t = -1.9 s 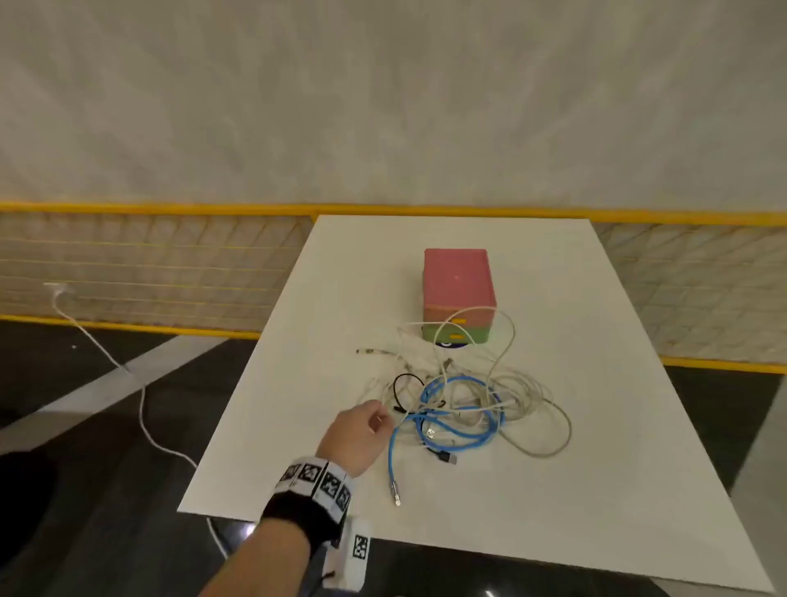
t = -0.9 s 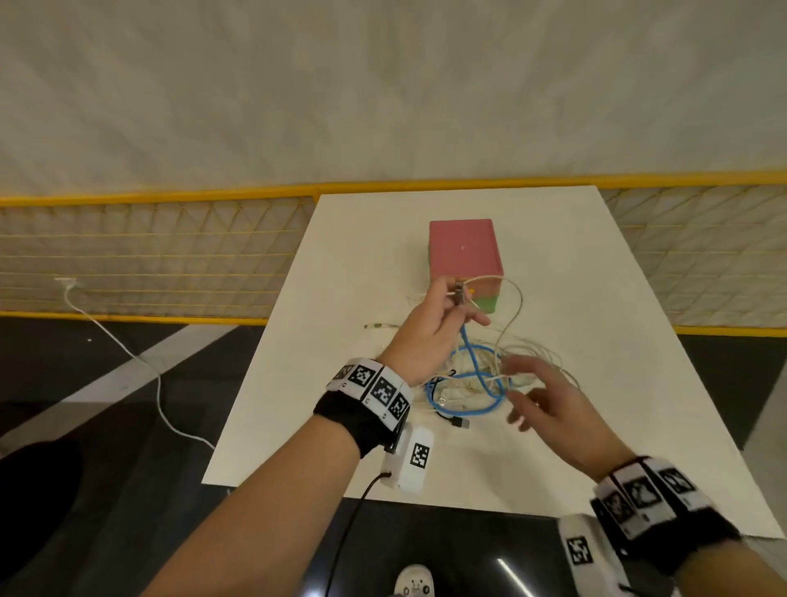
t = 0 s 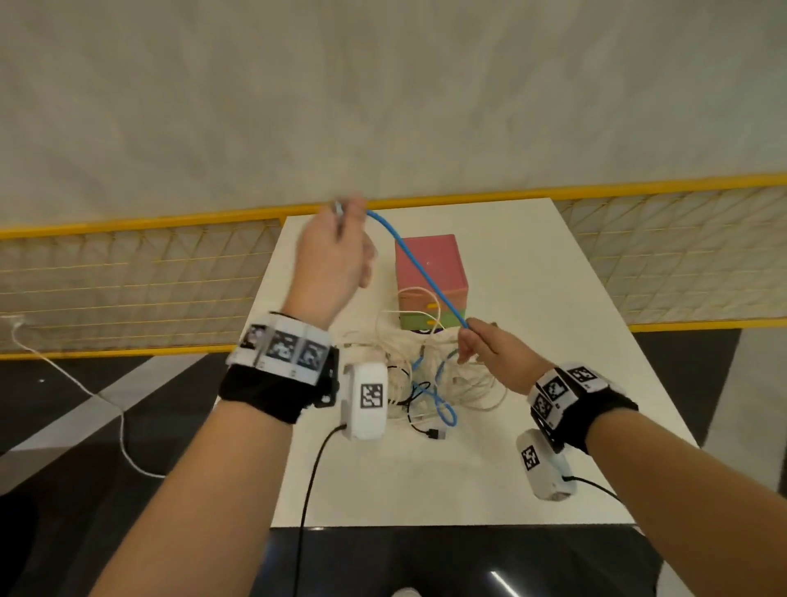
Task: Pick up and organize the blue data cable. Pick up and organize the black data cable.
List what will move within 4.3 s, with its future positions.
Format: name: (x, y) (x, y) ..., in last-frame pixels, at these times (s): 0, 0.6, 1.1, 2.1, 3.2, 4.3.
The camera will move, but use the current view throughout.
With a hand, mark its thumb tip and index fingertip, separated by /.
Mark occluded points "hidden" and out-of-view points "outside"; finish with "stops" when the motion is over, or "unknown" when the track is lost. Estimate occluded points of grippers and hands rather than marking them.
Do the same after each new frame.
blue data cable: (445, 300) (447, 273) (403, 321) (386, 307) (374, 450) (380, 427)
left hand: (360, 195)/(367, 227) (418, 229)/(415, 243) (416, 254)/(409, 263) (370, 230)/(384, 241) (379, 298)/(392, 330) (432, 321)/(445, 323)
right hand: (462, 330)/(462, 349) (457, 300)/(456, 315) (452, 290)/(458, 307) (435, 269)/(434, 263) (437, 433)/(433, 434) (453, 315)/(442, 313)

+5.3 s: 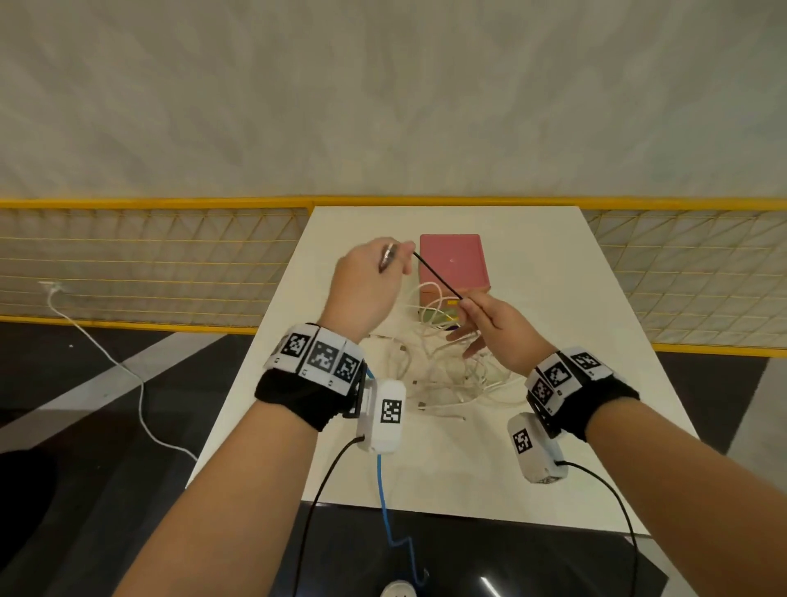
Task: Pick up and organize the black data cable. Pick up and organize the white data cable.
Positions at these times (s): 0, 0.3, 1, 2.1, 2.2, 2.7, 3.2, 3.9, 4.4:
blue data cable: (379, 465) (371, 466) (365, 457) (423, 458) (416, 462) (412, 443) (352, 423) (317, 404) (325, 405)
black data cable: (440, 278) (439, 298) (444, 265) (391, 362) (404, 362) (409, 398) (358, 402) (335, 385) (341, 381)
white data cable: hidden hidden (389, 344) (389, 344) (389, 344) (389, 344) (389, 344) (371, 343) (380, 360)
left hand: (410, 238)/(409, 271) (429, 270)/(438, 224) (408, 235)/(401, 263) (406, 241)/(419, 267) (397, 227)/(412, 253) (392, 234)/(405, 261) (357, 288)/(362, 296) (310, 292)/(317, 286) (314, 293)/(323, 286)
right hand: (463, 301)/(455, 323) (451, 304)/(445, 320) (458, 300)/(456, 291) (412, 331)/(398, 344) (411, 352)/(395, 370) (414, 434)/(408, 451) (408, 354)/(395, 359) (386, 352)/(378, 343) (389, 350)/(382, 346)

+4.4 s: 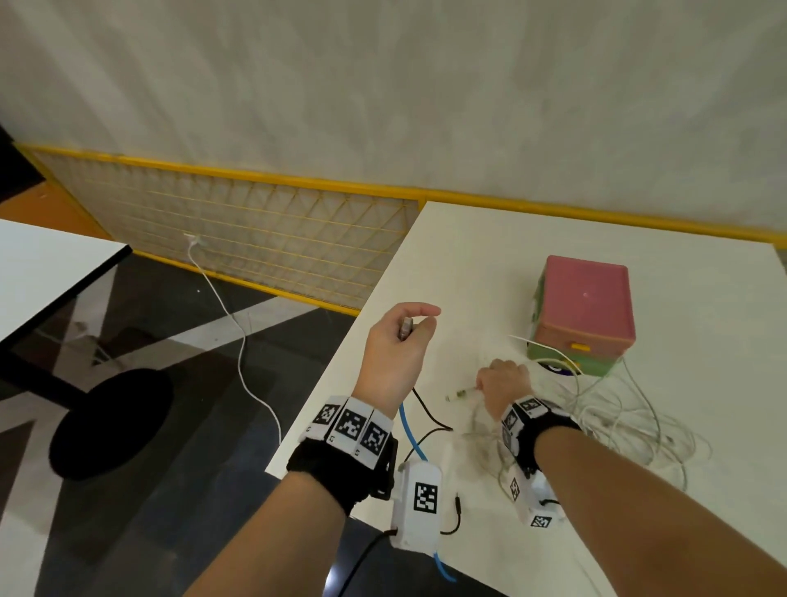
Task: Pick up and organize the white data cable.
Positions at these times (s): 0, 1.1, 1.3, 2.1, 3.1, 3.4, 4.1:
blue data cable: (418, 450) (456, 499) (448, 535) (502, 578) (470, 568) (483, 579) outside
black data cable: (441, 428) (500, 347) (498, 408) (558, 429) (520, 417) (542, 474) (611, 549)
white data cable: (475, 390) (553, 355) (607, 305) (632, 317) (669, 319) (658, 374) outside
left hand: (426, 318)/(438, 312) (481, 164)/(488, 201) (616, 319)/(600, 338) (607, 214)/(594, 250) (591, 286)/(583, 191) (646, 368)/(641, 374) (717, 342)/(754, 335)
right hand: (488, 383)/(480, 375) (593, 360)/(593, 389) (630, 302)/(625, 331) (642, 372)/(632, 398) (689, 372)/(672, 383) (677, 390)/(676, 381) (585, 443)/(564, 451)

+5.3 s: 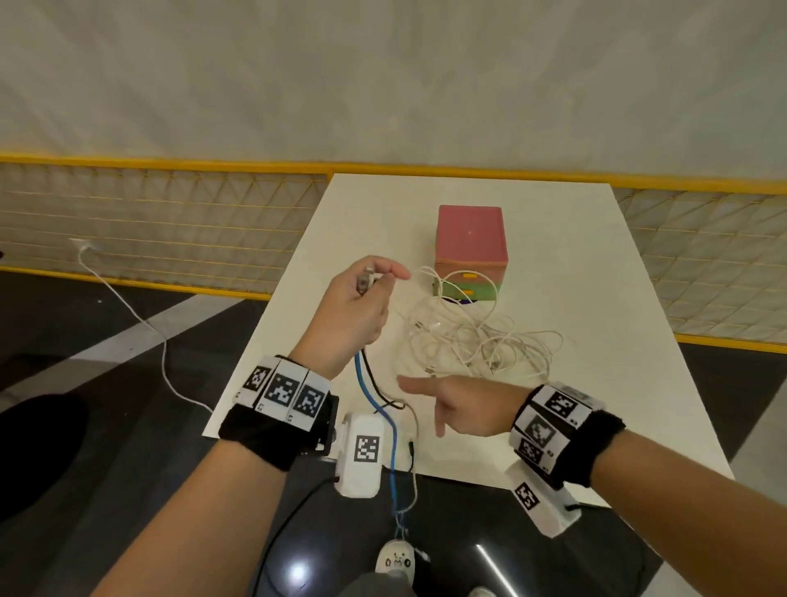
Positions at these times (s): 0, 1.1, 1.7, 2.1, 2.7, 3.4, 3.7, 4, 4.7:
blue data cable: (392, 425) (349, 389) (352, 461) (379, 438) (379, 436) (374, 443) (378, 415) (373, 430) (371, 408)
black data cable: (390, 401) (369, 387) (375, 373) (413, 348) (403, 346) (414, 359) (394, 321) (404, 344) (379, 314)
white data cable: (414, 418) (386, 406) (386, 457) (391, 447) (395, 442) (390, 447) (387, 423) (388, 436) (386, 419)
white data cable: hidden (434, 338) (431, 319) (459, 315) (501, 315) (499, 318) (469, 246) (462, 237) (454, 219)
left hand: (385, 275)/(405, 279) (371, 278)/(389, 278) (392, 252)/(408, 257) (437, 220)/(435, 238) (468, 248)/(465, 252) (477, 248)/(468, 247) (405, 161)/(401, 184) (477, 238)/(471, 198) (389, 142)/(390, 159)
right hand: (444, 409)/(399, 384) (440, 338)/(432, 326) (428, 268)/(436, 242) (441, 265)/(442, 240) (487, 255)/(481, 278) (481, 254)/(477, 272) (495, 278)/(487, 295) (481, 255)/(477, 275) (496, 276)/(488, 286)

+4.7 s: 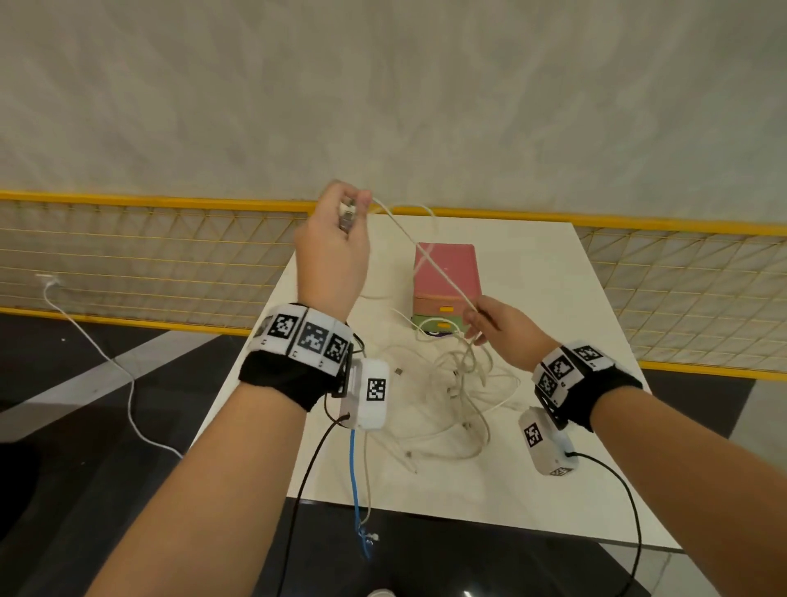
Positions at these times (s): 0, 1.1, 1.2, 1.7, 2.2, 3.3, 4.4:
blue data cable: (352, 443) (357, 497) (357, 507) (394, 405) (391, 405) (369, 434) (386, 389)
black data cable: (359, 348) (367, 396) (379, 404) (393, 391) (392, 386) (378, 431) (389, 380)
white data cable: (366, 453) (381, 485) (383, 491) (403, 397) (397, 401) hidden (399, 488)
white data cable: (428, 259) (437, 498) (426, 526) (444, 473) (441, 479) (442, 479) (430, 455)
white data cable: hidden hidden hidden hidden hidden (426, 357) (459, 274)
left hand: (367, 191)/(368, 206) (441, 328)/(445, 287) (449, 332)/(453, 301) (431, 260)/(437, 283) (413, 256)/(419, 280) (396, 310)/(412, 315) (449, 261)/(452, 245)
right hand: (470, 310)/(462, 320) (449, 477)/(450, 471) (442, 428)/(445, 434) (406, 406)/(406, 434) (393, 422)/(392, 439) (426, 359)/(424, 367) (472, 276)/(463, 286)

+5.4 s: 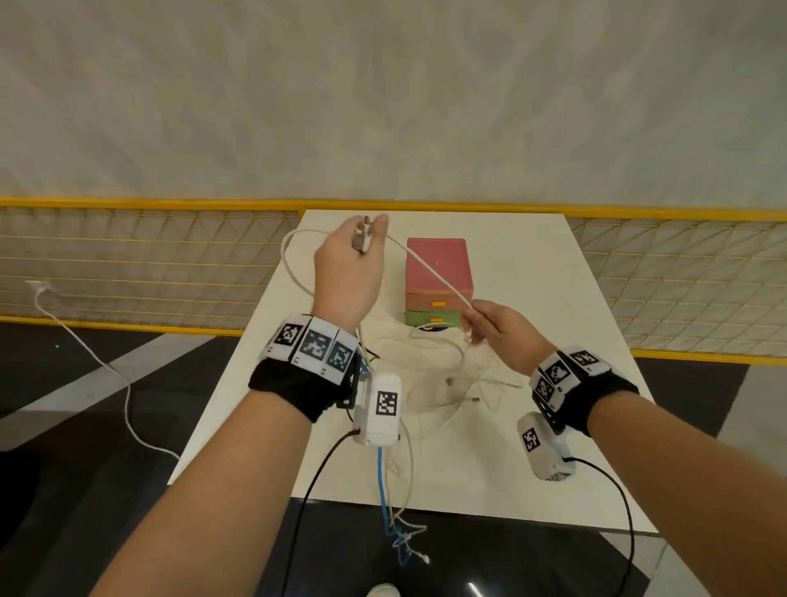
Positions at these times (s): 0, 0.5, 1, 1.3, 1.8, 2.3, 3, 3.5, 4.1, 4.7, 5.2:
blue data cable: (380, 455) (371, 465) (362, 473) (365, 464) (358, 401) (346, 417) (389, 415) (347, 407) (323, 418) (328, 411) (361, 377)
black data cable: (373, 357) (371, 360) (370, 362) (369, 364) (365, 395) (380, 483) (396, 419) (352, 407) hidden hidden (370, 370)
white data cable: (387, 465) (382, 473) (373, 485) (374, 473) (375, 494) (370, 519) hidden hidden hidden hidden hidden
white data cable: (409, 449) (408, 458) (405, 461) (397, 460) (404, 475) (391, 501) (415, 469) (391, 482) (361, 481) (363, 514) (378, 475)
white data cable: (424, 265) (439, 274) (434, 265) (435, 255) (445, 336) (416, 467) (406, 428) (367, 417) (337, 419) (340, 415) (368, 469)
white data cable: hidden hidden hidden hidden hidden (446, 380) (446, 380) (446, 380) (446, 380) (426, 363) (429, 349)
left hand: (383, 213)/(377, 245) (428, 249)/(418, 259) (436, 273)/(432, 243) (406, 232)/(400, 248) (430, 289)/(432, 288) (444, 335)/(448, 352) (434, 267)/(432, 298) (347, 239)/(354, 270) (360, 296)/(346, 322) (344, 295)/(353, 303) (352, 233)/(352, 261)
right hand: (466, 308)/(467, 330) (448, 289)/(446, 308) (448, 277)/(445, 295) (458, 286)/(455, 304) (441, 364)/(442, 361) (448, 442)/(505, 451) (379, 369)/(377, 397) (408, 481)/(387, 462) (391, 418)/(381, 407) (393, 347)/(393, 339) (437, 351)/(423, 363)

